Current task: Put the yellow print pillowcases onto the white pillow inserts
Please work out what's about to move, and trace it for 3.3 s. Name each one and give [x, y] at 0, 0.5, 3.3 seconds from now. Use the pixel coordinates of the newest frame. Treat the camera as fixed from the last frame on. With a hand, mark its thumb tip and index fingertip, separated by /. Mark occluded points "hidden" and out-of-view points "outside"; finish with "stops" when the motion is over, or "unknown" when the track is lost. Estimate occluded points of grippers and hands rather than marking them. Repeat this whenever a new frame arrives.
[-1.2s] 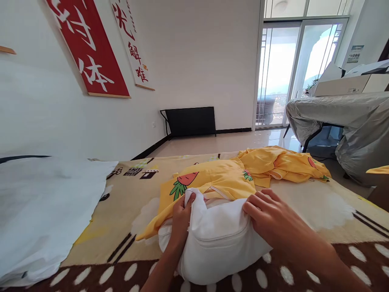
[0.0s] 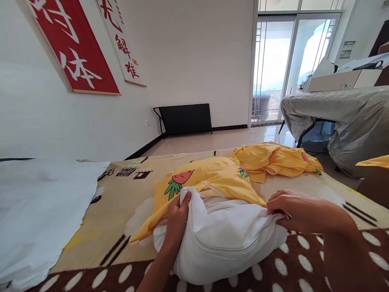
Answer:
white pillow insert: [219, 237] [221, 239] [169, 261]
left hand: [192, 191]/[192, 199] [183, 208]/[186, 222] [174, 277]/outside
right hand: [282, 218]/[274, 223] [282, 217]/[280, 235] [195, 253]/[178, 250]

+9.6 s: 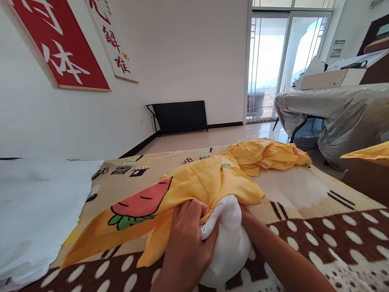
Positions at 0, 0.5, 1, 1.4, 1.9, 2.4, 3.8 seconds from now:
white pillow insert: [226, 239] [192, 222] [201, 219] [203, 219] [202, 202] [217, 191] [208, 161]
yellow carrot-print pillowcase: [194, 187] [189, 177] [182, 183] [186, 183] [201, 161] [221, 153] [182, 271]
left hand: [215, 218]/[205, 225] [172, 190]/[169, 199] [181, 199]/[171, 228] [187, 208]/[186, 229] [173, 192]/[175, 183] [180, 192]/[182, 183] [108, 24]/[138, 73]

